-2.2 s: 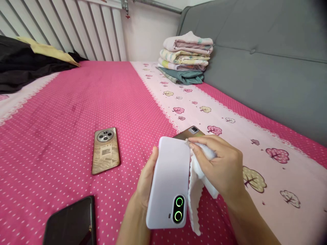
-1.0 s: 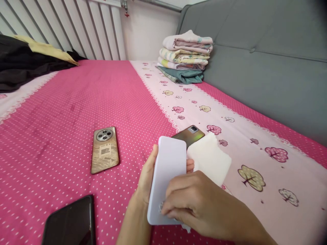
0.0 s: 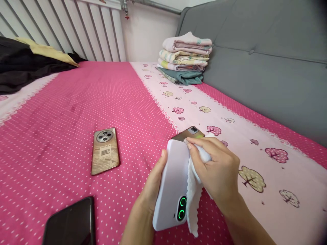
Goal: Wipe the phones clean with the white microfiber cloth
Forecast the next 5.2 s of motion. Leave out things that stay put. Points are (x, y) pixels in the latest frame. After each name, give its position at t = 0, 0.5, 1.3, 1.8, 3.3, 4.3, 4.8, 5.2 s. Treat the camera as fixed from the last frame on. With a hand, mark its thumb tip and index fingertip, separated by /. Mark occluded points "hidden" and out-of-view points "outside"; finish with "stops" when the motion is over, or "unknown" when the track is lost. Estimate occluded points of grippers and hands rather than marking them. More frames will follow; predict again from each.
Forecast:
lavender phone: (173, 185) (166, 179) (165, 178) (171, 182) (152, 169) (164, 175) (158, 171) (165, 173)
white microfiber cloth: (195, 180) (193, 185) (193, 188) (191, 185) (201, 163) (196, 185) (196, 187) (194, 185)
left hand: (167, 151)/(191, 154) (150, 146)/(176, 144) (150, 146)/(178, 146) (165, 149)/(186, 155) (134, 147)/(159, 141) (150, 145)/(172, 145) (145, 145)/(162, 146) unknown
right hand: (194, 144)/(187, 140) (186, 153)/(178, 152) (182, 160)/(174, 160) (178, 153)/(175, 149) (173, 194)/(167, 201) (176, 159)/(172, 156) (173, 162)/(171, 159) (175, 159)/(174, 161)

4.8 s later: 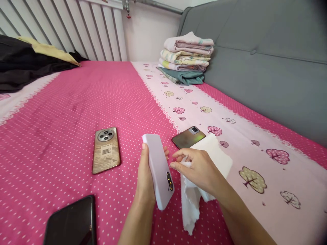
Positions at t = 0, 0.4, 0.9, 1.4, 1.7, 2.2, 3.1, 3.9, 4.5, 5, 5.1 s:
lavender phone: (159, 171) (166, 172) (176, 174) (175, 174) (175, 171) (179, 175) (175, 171) (179, 171) (178, 171) (176, 169) (174, 165)
white microfiber cloth: (197, 187) (195, 185) (194, 186) (193, 188) (193, 192) (196, 183) (194, 188) (196, 194) (198, 185) stops
right hand: (174, 162)/(172, 159) (177, 159)/(175, 160) (188, 147)/(186, 145) (182, 159)/(180, 156) (182, 169)/(177, 170) (191, 148)/(188, 146) (188, 160)/(184, 161) (193, 168)/(184, 166) (194, 156)/(188, 152) (190, 152)/(185, 148) (186, 153)/(182, 149)

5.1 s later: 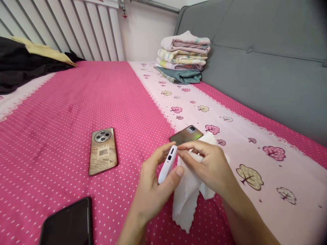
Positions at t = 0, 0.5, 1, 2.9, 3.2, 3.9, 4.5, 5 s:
lavender phone: (168, 165) (160, 174) (157, 167) (182, 133) stops
white microfiber cloth: (191, 185) (191, 186) (191, 184) (195, 170) (193, 169) (198, 180) outside outside
left hand: (181, 163)/(176, 145) (163, 150)/(163, 141) (154, 145)/(154, 138) (152, 144)/(149, 139) (153, 144)/(151, 139) unknown
right hand: (181, 152)/(177, 149) (167, 176)/(158, 173) (166, 170)/(160, 166) (183, 137)/(182, 134) (181, 140)/(182, 136) (188, 150)/(191, 141) outside outside

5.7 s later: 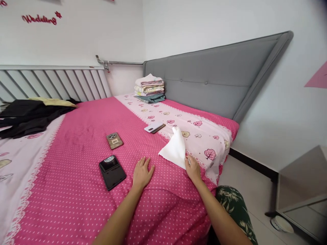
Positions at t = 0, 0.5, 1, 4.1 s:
white microfiber cloth: (175, 150) (176, 151) (176, 151) (181, 142)
left hand: (153, 165)/(149, 158) (153, 166)/(149, 159) (153, 166)/(149, 159) (123, 156)/(117, 160)
right hand: (185, 158)/(186, 157) (212, 198)/(213, 193) (216, 212)/(215, 211) (163, 152)/(164, 147)

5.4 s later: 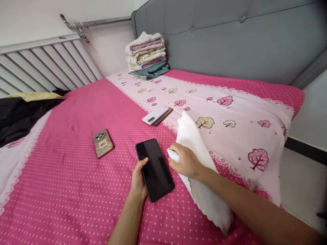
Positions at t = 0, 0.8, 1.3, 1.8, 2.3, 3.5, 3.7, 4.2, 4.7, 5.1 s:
white microfiber cloth: (199, 163) (204, 157) (207, 172) (205, 157) (199, 156) (197, 151) (198, 151) (199, 156) stops
black phone: (155, 169) (158, 180) (159, 179) (161, 184) (159, 190) (163, 191) (162, 191) (157, 181) (139, 171) (143, 168)
left hand: (149, 159)/(154, 156) (144, 158)/(164, 157) (175, 174)/(158, 154) (170, 193)/(151, 171) (165, 180)/(158, 171) (165, 178)/(171, 178) (165, 179)/(176, 177) (154, 164)/(163, 163) (126, 163)/(140, 151) (128, 163)/(145, 149)
right hand: (172, 158)/(173, 157) (178, 162)/(172, 163) (195, 146)/(190, 143) (182, 163)/(176, 165) (173, 176)/(167, 175) (182, 160)/(174, 157) (182, 159)/(174, 156) (174, 176)/(162, 175) (168, 190)/(154, 188) (170, 179)/(159, 175)

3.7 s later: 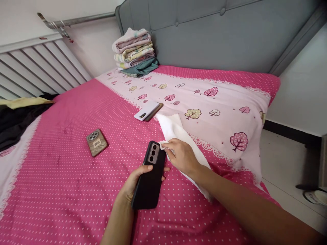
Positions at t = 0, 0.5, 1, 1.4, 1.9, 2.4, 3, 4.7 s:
white microfiber cloth: (181, 140) (182, 143) (180, 146) (180, 144) (180, 145) (179, 146) (179, 148) (171, 133)
black phone: (150, 176) (146, 169) (130, 163) (133, 159) (130, 159) (139, 158) (144, 158) (163, 166)
left hand: (152, 166)/(163, 164) (143, 155)/(151, 153) (116, 156)/(131, 145) (118, 155)/(134, 142) (117, 156)/(136, 142) (126, 156)/(146, 146) (129, 155)/(155, 148) (168, 178)/(164, 156)
right hand: (167, 148)/(160, 146) (160, 163)/(150, 163) (153, 174)/(141, 173) (155, 164)/(145, 162) (156, 166)/(147, 164) (153, 166)/(145, 164) (150, 178)/(139, 176) (167, 148)/(158, 142)

